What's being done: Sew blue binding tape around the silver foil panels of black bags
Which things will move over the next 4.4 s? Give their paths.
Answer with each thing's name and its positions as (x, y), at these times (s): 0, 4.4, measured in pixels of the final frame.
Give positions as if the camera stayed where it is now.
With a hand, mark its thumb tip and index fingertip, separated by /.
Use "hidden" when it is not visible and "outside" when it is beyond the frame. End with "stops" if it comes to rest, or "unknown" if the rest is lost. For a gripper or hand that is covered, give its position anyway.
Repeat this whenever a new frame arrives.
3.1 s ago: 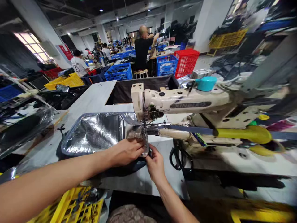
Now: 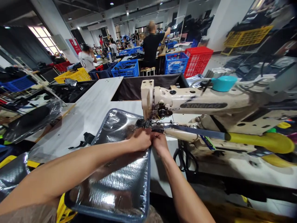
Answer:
black bag with silver foil panel: (116, 168) (119, 136)
left hand: (150, 139)/(150, 140) (108, 120)/(105, 120)

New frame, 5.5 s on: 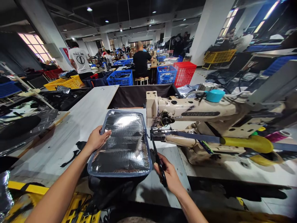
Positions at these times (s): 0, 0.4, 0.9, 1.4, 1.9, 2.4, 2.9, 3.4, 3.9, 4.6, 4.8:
black bag with silver foil panel: (122, 146) (123, 146) (127, 147) (128, 147) (128, 147) (129, 148) (130, 146) (130, 145) (129, 147) (127, 148) (128, 144)
black scissors: (158, 161) (165, 164) (186, 167) (186, 167) (186, 167) (186, 167) (186, 167) (186, 167) (186, 167) hidden hidden
left hand: (112, 131)/(108, 132) (113, 130)/(109, 132) (118, 131)/(115, 130) (119, 130)/(116, 127) (118, 131)/(114, 130) (148, 143)/(148, 142) (158, 143)/(156, 143) (154, 140)/(154, 141) (146, 143)/(148, 143) unknown
right hand: (155, 164)/(154, 154) (170, 161)/(168, 152) (175, 139)/(175, 133) (153, 142)/(153, 139) (153, 142)/(153, 140) (158, 148)/(156, 144) (157, 144)/(156, 140) (158, 142)/(158, 140) (157, 145)/(156, 146) (152, 138)/(153, 147) (152, 136)/(153, 144)

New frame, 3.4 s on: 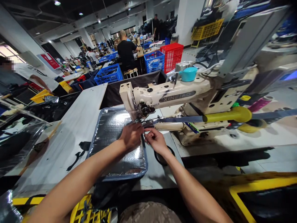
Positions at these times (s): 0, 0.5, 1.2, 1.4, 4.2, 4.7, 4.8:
black bag with silver foil panel: (117, 142) (117, 144) (116, 147) (116, 142) (96, 147) (90, 157) (88, 159)
black scissors: (161, 156) (161, 156) hidden hidden (141, 163) (145, 160) (150, 160)
left hand: (140, 132)/(141, 134) (130, 138)/(133, 137) unknown
right hand: (144, 134)/(145, 132) (144, 137)/(144, 138) (137, 132)/(140, 139) (137, 129)/(141, 137) (140, 164)/(139, 154) (143, 163)/(143, 155) (148, 165)/(148, 157)

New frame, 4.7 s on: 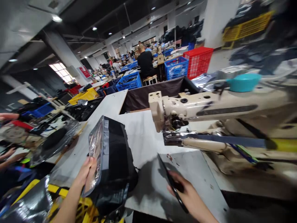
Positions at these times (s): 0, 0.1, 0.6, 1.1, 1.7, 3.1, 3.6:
black bag with silver foil panel: (110, 162) (109, 164) (103, 111) (146, 96) hidden hidden hidden
black scissors: (173, 183) (178, 184) (182, 189) (186, 183) (179, 177) hidden (206, 172)
left hand: (98, 155)/(95, 157) (96, 158)/(94, 159) (104, 111)/(94, 100) (151, 140)/(151, 135) (162, 144)/(160, 138) stops
right hand: (168, 185)/(166, 173) (174, 188)/(173, 176) (176, 192)/(176, 178) (179, 183)/(181, 168) (171, 177)/(175, 163) unknown

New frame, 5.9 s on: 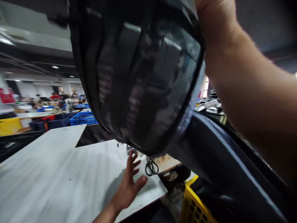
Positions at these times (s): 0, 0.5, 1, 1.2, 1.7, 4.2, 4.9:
black camouflage bag with gray flap: hidden (96, 92) (111, 169) (112, 172) (117, 174) (119, 147) (126, 144)
silver foil panel: hidden hidden outside outside outside (107, 175) (118, 168)

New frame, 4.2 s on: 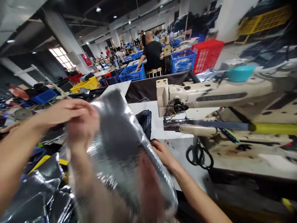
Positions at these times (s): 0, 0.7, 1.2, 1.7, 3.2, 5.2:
black camouflage bag with gray flap: (145, 124) (156, 120) (158, 119) (158, 119) (158, 118) (146, 163)
silver foil panel: (120, 161) (135, 156) (137, 156) (137, 157) (135, 157) (146, 127)
left hand: (102, 109)/(102, 109) (157, 134)/(155, 137) (158, 134)/(158, 138) (158, 137)/(158, 139) (159, 133)/(159, 135) unknown
right hand: (148, 146)/(152, 151) (159, 150)/(160, 156) (161, 149)/(163, 156) (162, 150)/(164, 157) (160, 147)/(160, 154) (166, 124)/(167, 130)

